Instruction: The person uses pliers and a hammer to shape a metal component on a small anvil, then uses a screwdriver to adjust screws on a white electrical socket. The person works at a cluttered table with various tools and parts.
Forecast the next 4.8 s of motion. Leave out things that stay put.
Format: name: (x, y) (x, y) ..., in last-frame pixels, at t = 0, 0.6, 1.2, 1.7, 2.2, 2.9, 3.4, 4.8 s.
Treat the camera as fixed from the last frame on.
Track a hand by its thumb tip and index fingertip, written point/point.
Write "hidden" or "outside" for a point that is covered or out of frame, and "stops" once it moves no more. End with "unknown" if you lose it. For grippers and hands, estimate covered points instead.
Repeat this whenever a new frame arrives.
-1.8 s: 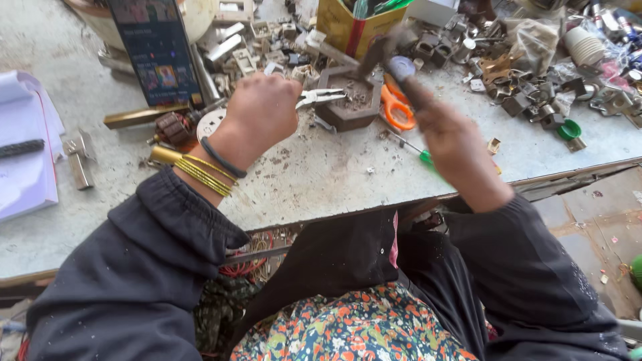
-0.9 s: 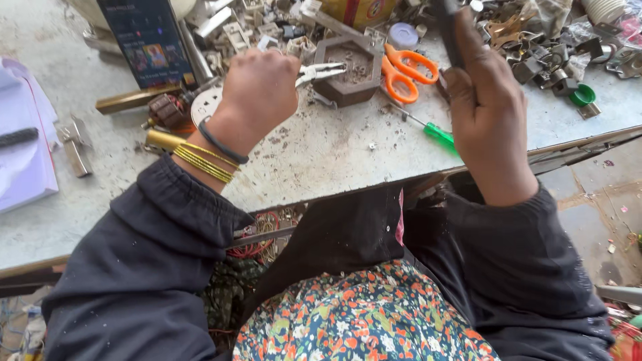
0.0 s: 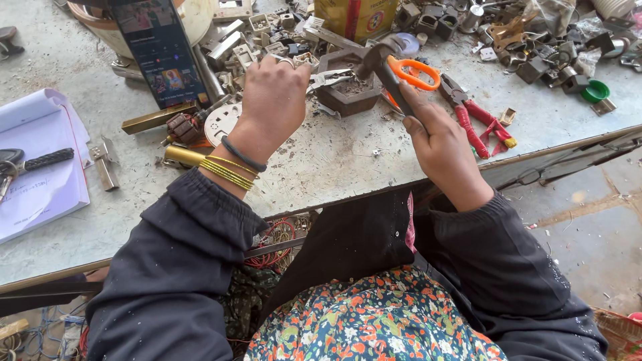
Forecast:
claw hammer with dark handle: (399, 95) (389, 94) (400, 93) (410, 59) (449, 55) (415, 67) (429, 59) (370, 93)
silver long-nose pliers: (313, 81) (307, 79) (303, 85) (305, 82) (308, 79) (297, 92) (299, 88) (275, 77)
left hand: (290, 87)/(300, 77) (289, 88)/(306, 60) (304, 91)/(302, 75) (303, 91)/(302, 74) (307, 90)/(307, 68) (296, 100)/(296, 79) (298, 99)/(293, 77) (280, 83)/(263, 74)
right hand: (406, 122)/(407, 84) (394, 117)/(391, 78) (405, 115)/(405, 80) (419, 89)/(415, 68) (438, 82)/(444, 58) (421, 90)/(416, 69) (420, 83)/(418, 65) (386, 102)/(378, 78)

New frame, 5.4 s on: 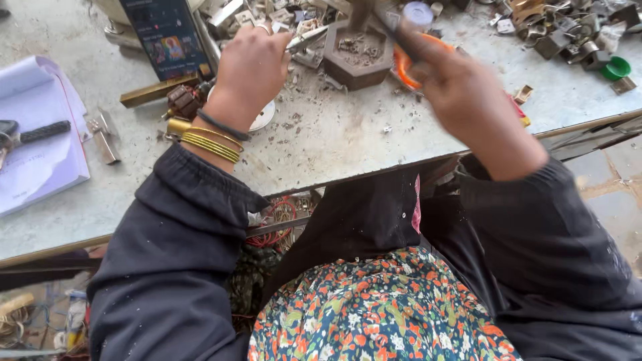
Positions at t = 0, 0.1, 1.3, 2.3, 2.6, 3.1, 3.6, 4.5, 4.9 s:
claw hammer with dark handle: (411, 48) (453, 27) (488, 63) (506, 64) stops
silver long-nose pliers: (291, 44) (293, 42) (283, 54) (269, 25) (268, 27) (266, 31) (271, 30) (272, 25) (350, 69)
white rectangular electrical socket piece: (307, 59) (307, 59) (307, 59) (310, 62) (314, 42) (377, 105) (386, 107) (407, 93) (438, 78)
left hand: (286, 56)/(289, 35) (287, 54)/(289, 35) (287, 64)/(279, 53) (290, 57)/(296, 51) (311, 52)/(305, 33) (368, 120)/(379, 92) (285, 47)/(266, 13) (261, 22)/(261, 6) (333, 77)/(345, 57)
right hand: (421, 74)/(416, 32) (442, 59)/(440, 24) (489, 76)/(493, 58) (392, 122)/(386, 102) (392, 120)/(388, 95) (388, 119)/(388, 98) (391, 120)/(401, 106) (407, 104)/(420, 89) (449, 82)/(455, 68)

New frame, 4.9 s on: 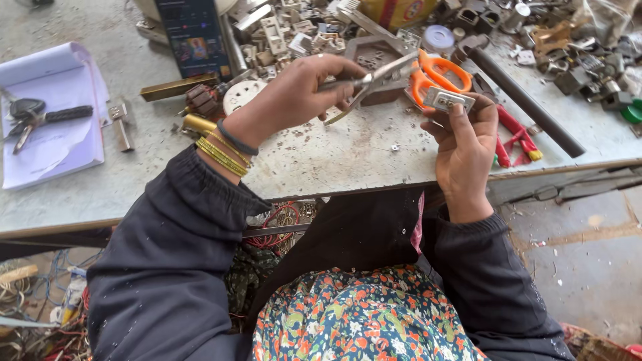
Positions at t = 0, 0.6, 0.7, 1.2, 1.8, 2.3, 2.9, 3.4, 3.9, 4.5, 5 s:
claw hammer with dark handle: (517, 94) (517, 94) (517, 94) (517, 94) (517, 94) (492, 91) (499, 44) (482, 11) (511, 7) (430, 69) (448, 112)
silver long-nose pliers: (366, 84) (387, 109) (386, 114) (385, 112) (321, 50) (304, 63) (301, 64) (304, 63) (310, 59) (318, 53) (313, 65)
white rectangular electrical socket piece: (449, 101) (453, 104) (453, 106) (449, 106) (378, 25) (361, 52) (353, 46) (356, 49) (362, 46) (369, 41) (368, 38)
left hand: (350, 91)/(363, 73) (370, 121)/(383, 105) (371, 128)/(381, 110) (378, 128)/(363, 107) (318, 65)/(300, 56) (285, 63)/(286, 67) (290, 70)/(293, 72) (290, 73)/(287, 73) (293, 68)/(294, 69) (298, 67)/(296, 65) (315, 75)/(302, 62)
right hand: (460, 106)/(467, 93) (467, 105)/(472, 93) (468, 106)/(472, 93) (464, 106)/(468, 95) (440, 111)/(450, 98) (501, 102)/(514, 82) (496, 83)/(519, 38) (473, 63)/(477, 20) (474, 73)/(486, 29) (425, 102)/(426, 62) (449, 139)/(457, 100)

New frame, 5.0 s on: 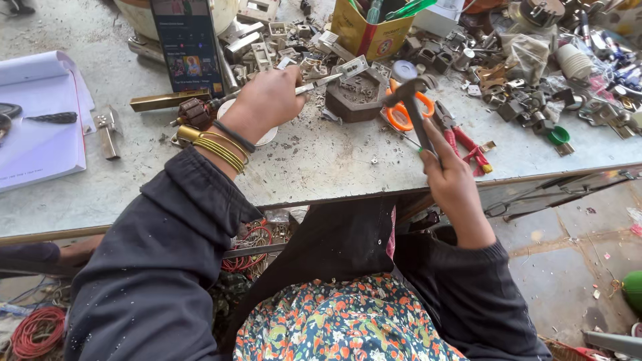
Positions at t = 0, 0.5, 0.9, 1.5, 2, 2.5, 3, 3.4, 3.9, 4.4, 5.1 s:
claw hammer with dark handle: (422, 132) (430, 131) (439, 88) (406, 91) (408, 93) (420, 105) (430, 98) (399, 98) (400, 105) (426, 109) (435, 118)
silver long-nose pliers: (304, 88) (314, 87) (316, 90) (313, 79) (317, 79) (310, 76) (315, 87) (314, 85) (316, 86) (309, 92) (308, 94)
white rectangular electrical socket piece: (351, 68) (356, 76) (356, 87) (353, 77) (356, 77) (364, 80) (361, 87) (360, 83) (361, 86) (356, 90) (352, 96)
left hand: (303, 98)/(291, 86) (320, 88)/(295, 112) (322, 86)/(295, 110) (322, 80)/(298, 99) (325, 79)/(299, 96) (320, 83)/(301, 79) (318, 98)/(301, 82) (316, 97)/(303, 79) (321, 100)/(304, 83) (313, 103)/(285, 96) (308, 106)/(290, 89)
right hand: (424, 155)/(429, 122) (431, 154)/(436, 122) (429, 122)/(437, 91) (413, 121)/(408, 86) (411, 112)/(411, 86) (416, 133)/(430, 96) (428, 135)/(444, 98) (409, 130)/(411, 96) (406, 134)/(410, 101) (424, 117)/(426, 95) (367, 101)/(360, 86)

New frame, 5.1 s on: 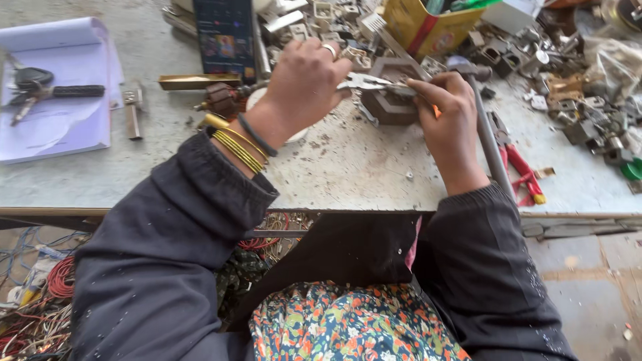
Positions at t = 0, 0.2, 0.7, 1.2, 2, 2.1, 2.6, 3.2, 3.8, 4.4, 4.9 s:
silver long-nose pliers: (351, 82) (353, 79) (350, 77) (362, 70) (346, 98) (344, 96) (352, 98) (359, 83) (363, 84) (369, 88) (370, 86)
white rectangular electrical socket piece: (401, 90) (404, 87) (404, 85) (389, 77) (393, 91) (392, 87) (403, 84) (418, 69) (423, 69) stops
left hand: (349, 96)/(333, 75) (351, 91)/(339, 70) (351, 90)/(344, 67) (343, 57)/(347, 57) (342, 116)/(334, 103) (347, 112)/(337, 110) (358, 96)/(346, 110) (357, 84)/(355, 101) (349, 98)/(360, 77) (355, 106)/(368, 82) (354, 107)/(369, 81)
right hand: (418, 98)/(412, 80) (419, 96)/(410, 79) (418, 91)/(412, 76) (398, 93)/(400, 58) (402, 89)/(387, 76) (402, 90)/(387, 76) (412, 86)/(418, 40) (410, 81)/(425, 52) (415, 80)/(431, 54) (413, 83)/(428, 58) (414, 82)/(427, 59)

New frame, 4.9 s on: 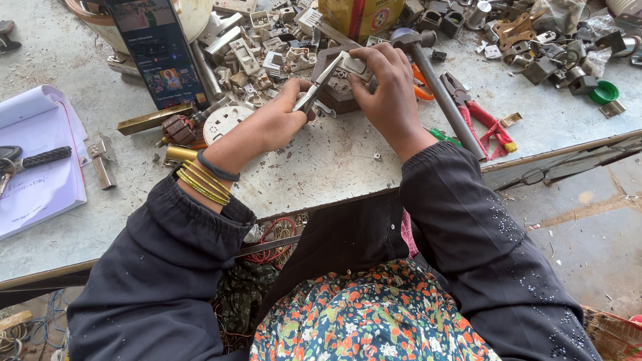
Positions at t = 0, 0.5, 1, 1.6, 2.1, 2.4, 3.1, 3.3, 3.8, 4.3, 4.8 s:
claw hammer with dark handle: (441, 96) (441, 96) (441, 96) (441, 96) (434, 100) (388, 120) (474, 72) (376, 114) (383, 108) (399, 97) (440, 110)
silver long-nose pliers: (311, 91) (317, 92) (305, 103) (295, 96) (293, 95) (289, 94) (292, 93) (290, 94) (289, 96) (286, 88) (312, 98)
white rectangular electrical socket piece: (354, 65) (355, 69) (344, 83) (339, 81) (333, 84) (331, 82) (333, 81) (328, 79) (327, 81) (326, 76) (351, 95)
left hand: (301, 114)/(310, 87) (312, 113)/(314, 87) (312, 99)/(315, 104) (297, 96)/(298, 111) (293, 95)/(287, 102) (291, 96)/(286, 108) (294, 96)/(288, 106) (294, 98)/(287, 105) (292, 93)/(283, 96) (290, 93)/(283, 93) (301, 102)/(306, 82)
right hand: (350, 77)/(354, 54) (349, 80)/(350, 53) (349, 81)/(334, 68) (403, 93)/(406, 67) (445, 115)/(456, 74) (398, 147)/(410, 100) (458, 103)/(471, 60) (391, 128)/(380, 105) (405, 124)/(389, 77) (404, 124)/(406, 87) (433, 133)/(451, 93)

